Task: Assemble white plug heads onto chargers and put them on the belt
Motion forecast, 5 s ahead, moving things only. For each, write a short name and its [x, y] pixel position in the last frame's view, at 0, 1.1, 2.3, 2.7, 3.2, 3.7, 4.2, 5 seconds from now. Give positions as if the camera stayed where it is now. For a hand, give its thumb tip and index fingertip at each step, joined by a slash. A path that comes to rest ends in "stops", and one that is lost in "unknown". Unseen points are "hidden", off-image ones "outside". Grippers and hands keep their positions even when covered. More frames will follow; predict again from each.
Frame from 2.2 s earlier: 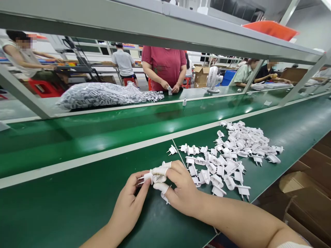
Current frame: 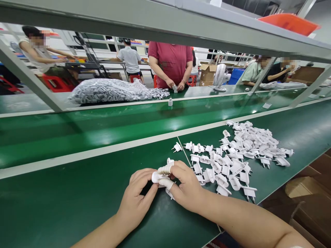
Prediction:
white two-pin plug head: [157, 178] [158, 179] [162, 172] [158, 180] [157, 181] [166, 164] [158, 174] [156, 177]
left hand: [155, 181]/[161, 176] [151, 185]/[160, 180] [148, 181]/[155, 181] [150, 181]/[157, 180] [151, 183]/[158, 182] [151, 180]/[153, 176] [153, 182]/[152, 175] [147, 180]/[153, 176]
right hand: [163, 179]/[161, 179] [161, 180]/[158, 175] [167, 174]/[162, 168] [160, 181]/[157, 177] [159, 183]/[156, 179] [166, 163]/[168, 159] [158, 177]/[159, 163] [158, 182]/[157, 167]

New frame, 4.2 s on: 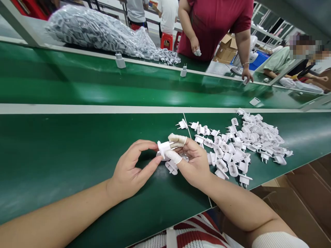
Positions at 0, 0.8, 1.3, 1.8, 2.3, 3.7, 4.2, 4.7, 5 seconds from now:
white two-pin plug head: [164, 149] [162, 152] [153, 158] [185, 179] [224, 160] [203, 171] [218, 166] [181, 153] [176, 153]
white charger body: [255, 101] [255, 101] [255, 101] [255, 101] [255, 101] [226, 105] [216, 128] [172, 162] [167, 159]
white two-pin plug head: [161, 156] hidden hidden hidden [183, 163] hidden hidden hidden hidden
white two-pin plug head: [172, 167] [172, 167] [181, 162] [189, 159] [195, 156] hidden hidden hidden hidden
white two-pin plug head: [173, 140] [173, 140] [173, 140] [173, 140] [189, 142] hidden hidden hidden hidden
left hand: [157, 155]/[158, 148] [151, 153]/[158, 150] [151, 160]/[155, 145] unknown
right hand: [165, 152]/[167, 138] [165, 157]/[166, 141] [161, 160]/[160, 155] [197, 186]/[191, 183] [224, 161]/[224, 162] [206, 189]/[205, 181] [226, 173]/[219, 168] [187, 154]/[182, 145] [180, 154]/[178, 146]

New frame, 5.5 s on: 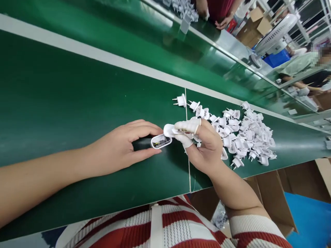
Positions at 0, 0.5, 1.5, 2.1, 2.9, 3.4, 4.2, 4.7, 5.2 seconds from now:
white two-pin plug head: hidden [135, 149] [121, 149] [113, 150] [112, 145] [126, 154] [116, 151] [127, 131] hidden
white charger body: [161, 141] [151, 142] [147, 142] [146, 141] [143, 141] [143, 145] [138, 143] [144, 141] [147, 150]
left hand: [160, 148]/[163, 137] [157, 144]/[163, 138] [157, 141]/[162, 140] [156, 142]/[161, 141] [156, 139]/[161, 140] [157, 145]/[160, 142] [156, 144]/[158, 144] [160, 139]/[163, 130] [159, 139]/[163, 135]
right hand: [178, 136]/[173, 127] [165, 146]/[157, 140] [166, 141]/[158, 136] [158, 145]/[159, 134] [160, 138]/[159, 136] [170, 136]/[160, 136] [157, 138]/[157, 138] [158, 155]/[167, 107] [155, 160]/[159, 119]

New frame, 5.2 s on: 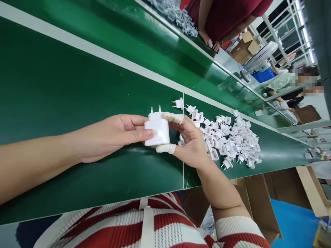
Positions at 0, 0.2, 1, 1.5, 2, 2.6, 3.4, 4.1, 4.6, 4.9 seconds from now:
white two-pin plug head: [156, 117] [154, 119] [156, 124] [153, 22] hidden hidden hidden hidden hidden hidden
white charger body: [157, 133] [155, 137] [156, 136] [155, 42] hidden hidden hidden hidden hidden hidden
white two-pin plug head: [179, 103] [179, 103] [179, 103] [179, 103] [176, 120] [165, 128] [166, 126] [165, 134] [162, 135] [162, 132]
left hand: [160, 132]/[162, 132] [159, 137]/[161, 132] [158, 121]/[160, 136] [146, 67]/[138, 58] [142, 60]/[127, 38] [166, 129]/[160, 127] [165, 129]/[165, 124] [167, 142]/[162, 134] [168, 140]/[162, 135] [168, 133]/[161, 133]
right hand: [155, 151]/[160, 116] [154, 153]/[159, 121] [150, 150]/[161, 118] [170, 122]/[177, 108] [180, 128]/[177, 123] [166, 131]/[164, 127] [172, 128]/[170, 128] [175, 129]/[173, 139] [173, 129]/[168, 138] [171, 130]/[167, 136]

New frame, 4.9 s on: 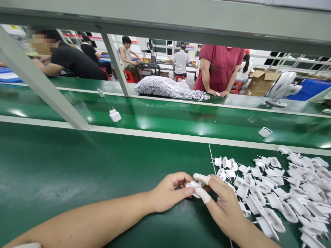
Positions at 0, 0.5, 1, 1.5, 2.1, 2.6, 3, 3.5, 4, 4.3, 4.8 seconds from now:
white two-pin plug head: [193, 189] [192, 188] [197, 194] [187, 216] [196, 198] [202, 183] [195, 185] [184, 189] [184, 189] [185, 188] [185, 177]
white charger body: [265, 132] [265, 132] [265, 132] [265, 132] [249, 134] [235, 158] [199, 202] [176, 191] [173, 193] [171, 195] [181, 195]
left hand: [197, 190]/[193, 189] [197, 193]/[193, 188] [190, 183]/[191, 169] [215, 148]/[211, 142] [238, 133]/[233, 130] [203, 149]/[199, 137] [193, 203]/[194, 171] [190, 198]/[192, 190] [190, 199]/[189, 192] [189, 198]/[189, 192] [195, 195]/[194, 186]
right hand: [200, 186]/[198, 193] [196, 189]/[201, 197] [202, 196]/[196, 195] [186, 224]/[181, 207] [186, 219]/[180, 210] [205, 190]/[197, 178] [198, 185]/[196, 178] [188, 191]/[186, 185] [191, 188]/[187, 187] [189, 188]/[187, 185] [190, 201]/[197, 165]

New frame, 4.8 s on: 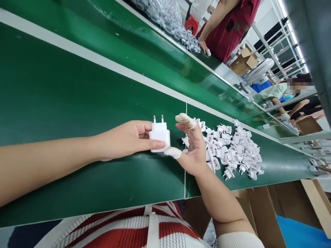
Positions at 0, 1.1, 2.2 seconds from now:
white two-pin plug head: [159, 127] [160, 128] [133, 38]
white charger body: [160, 141] [163, 138] [147, 47]
left hand: [168, 145]/[167, 138] [159, 125]/[173, 132] [148, 46]/[147, 59]
right hand: [162, 150]/[179, 116] [155, 151]/[165, 122] [158, 150]/[154, 145]

